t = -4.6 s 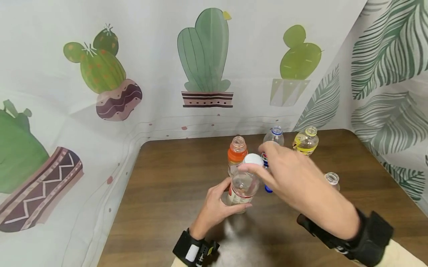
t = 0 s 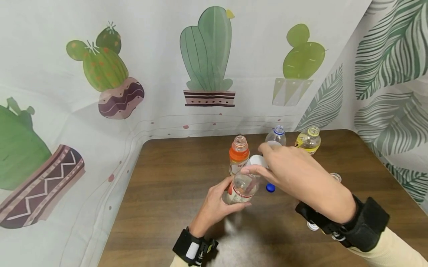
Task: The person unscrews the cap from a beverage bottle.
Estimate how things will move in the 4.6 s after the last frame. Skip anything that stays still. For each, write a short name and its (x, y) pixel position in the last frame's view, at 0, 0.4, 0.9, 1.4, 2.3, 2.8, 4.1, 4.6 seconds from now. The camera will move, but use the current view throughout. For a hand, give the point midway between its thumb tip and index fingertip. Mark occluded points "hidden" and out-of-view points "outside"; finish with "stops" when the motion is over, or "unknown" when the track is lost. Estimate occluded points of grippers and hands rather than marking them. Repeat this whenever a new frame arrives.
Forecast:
clear bottle with red and white label: (243, 185) (243, 186) (241, 183) (235, 180) (233, 178) (231, 175) (242, 176) (244, 175)
wide white bottle cap: (257, 162) (257, 164) (261, 160) (280, 180) (281, 215) (281, 218) stops
left hand: (243, 191) (243, 191) (240, 190) (235, 187) (233, 185) (231, 183) (243, 184) (245, 183)
right hand: (249, 164) (249, 165) (251, 161) (268, 182) (274, 215) (273, 219) (245, 158) (239, 166)

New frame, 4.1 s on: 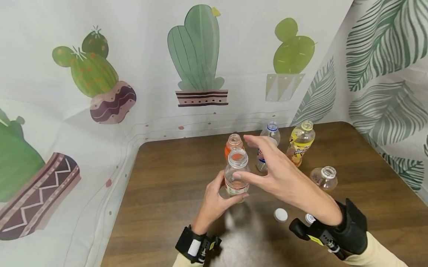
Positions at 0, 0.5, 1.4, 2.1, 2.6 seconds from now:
clear bottle with red and white label: (237, 175) (238, 174) (264, 168) (282, 179) (278, 184)
left hand: (238, 182) (240, 182) (230, 176) (221, 171) (219, 171)
right hand: (237, 156) (232, 164) (262, 155) (281, 164) (278, 172)

